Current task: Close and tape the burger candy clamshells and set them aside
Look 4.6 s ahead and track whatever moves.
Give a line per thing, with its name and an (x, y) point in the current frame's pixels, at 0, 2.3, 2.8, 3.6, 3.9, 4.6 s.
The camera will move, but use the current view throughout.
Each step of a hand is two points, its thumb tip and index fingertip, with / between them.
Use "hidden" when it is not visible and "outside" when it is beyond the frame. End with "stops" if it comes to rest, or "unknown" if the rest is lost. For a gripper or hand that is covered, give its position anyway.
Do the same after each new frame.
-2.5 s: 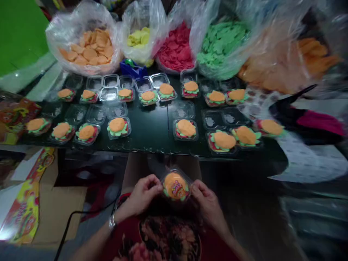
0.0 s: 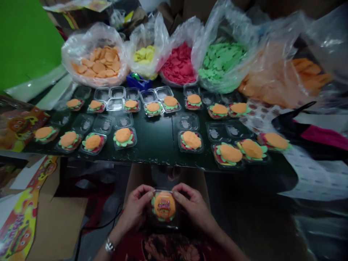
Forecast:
burger candy in clear clamshell: (164, 207) (76, 108) (108, 98) (110, 105) (117, 134) (126, 153)
left hand: (155, 192)/(152, 193) (65, 107)/(64, 99) (102, 92)/(101, 85) (101, 95)/(101, 93) (111, 125)/(113, 118) (117, 145)/(119, 127)
right hand: (173, 190)/(174, 197) (139, 72)/(141, 74) (143, 76)/(143, 78) (136, 77)/(139, 78) (143, 125)/(154, 129) (136, 149)/(151, 148)

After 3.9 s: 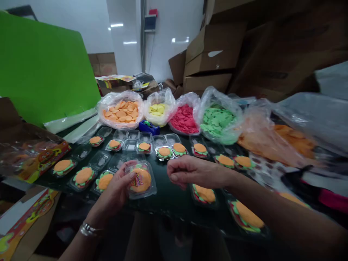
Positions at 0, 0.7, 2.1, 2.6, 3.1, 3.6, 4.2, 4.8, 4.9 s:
burger candy in clear clamshell: (140, 181) (157, 228) outside outside outside (113, 165) (118, 186) (3, 121) outside
left hand: (139, 172)/(136, 163) (149, 196)/(145, 175) outside/(139, 220) outside/(134, 214) outside (119, 145)/(118, 142) (125, 175)/(129, 163) (22, 125)/(15, 121) (13, 122)/(1, 116)
right hand: (170, 179)/(179, 184) (165, 203)/(176, 204) unknown

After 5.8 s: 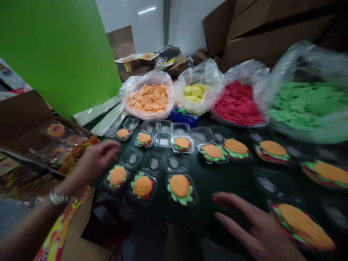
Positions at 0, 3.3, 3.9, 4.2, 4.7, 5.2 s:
burger candy in clear clamshell: (180, 188) (180, 188) (225, 217) (221, 218) (223, 215) (220, 213)
left hand: (114, 151)/(114, 148) (194, 202)/(197, 198) (229, 229)/(237, 208) (227, 230)/(237, 215) (223, 223)/(230, 211) (205, 207)/(209, 204)

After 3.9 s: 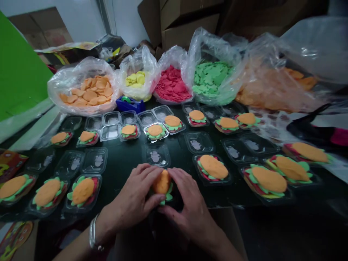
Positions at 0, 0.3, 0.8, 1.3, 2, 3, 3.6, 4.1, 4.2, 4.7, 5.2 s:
burger candy in clear clamshell: (161, 185) (160, 188) (161, 184) (159, 185) (159, 191) (157, 191) (159, 191) (157, 189) stops
left hand: (161, 194)/(165, 173) (160, 196)/(165, 179) (160, 191)/(161, 178) (142, 184)/(145, 180) (142, 185)/(150, 183) (158, 146)/(160, 146) (153, 145)/(157, 147) (155, 209)/(167, 194) (152, 205)/(165, 195) (139, 186)/(148, 174) (151, 172)/(148, 175)
right hand: (161, 204)/(168, 172) (163, 202)/(166, 175) (169, 196)/(166, 175) (167, 191)/(165, 181) (167, 205)/(165, 190) (150, 208)/(153, 179) (160, 207)/(170, 179) (155, 203)/(169, 171) (157, 207)/(168, 173) (155, 203)/(152, 172) (156, 201)/(155, 174)

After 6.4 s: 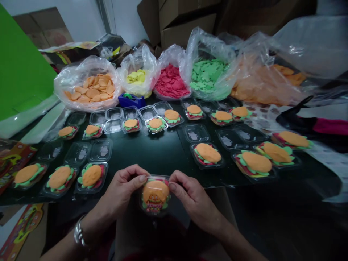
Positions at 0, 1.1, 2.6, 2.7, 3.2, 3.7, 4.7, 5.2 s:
burger candy in clear clamshell: (156, 196) (176, 256) (175, 191) (176, 189) (180, 191) (172, 219) (164, 206) (139, 202)
left hand: (149, 177)/(147, 180) (171, 230)/(170, 230) (160, 203)/(160, 207) (171, 213)/(166, 224) (175, 207)/(165, 219) (171, 195)/(175, 193) unknown
right hand: (168, 181)/(174, 194) (173, 221)/(187, 231) (194, 193)/(199, 211) (197, 192)/(201, 211) (198, 193)/(199, 210) (192, 204)/(200, 222) (187, 194)/(195, 211) (162, 187)/(176, 203)

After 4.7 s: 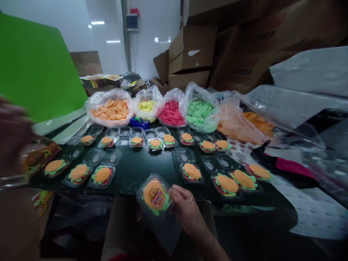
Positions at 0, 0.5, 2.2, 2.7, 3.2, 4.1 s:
burger candy in clear clamshell: (156, 196) (142, 186) hidden hidden (135, 167) (134, 176)
right hand: (171, 187)/(175, 203) (156, 177)/(163, 192) (145, 118)/(146, 120) (148, 122)/(148, 123) unknown

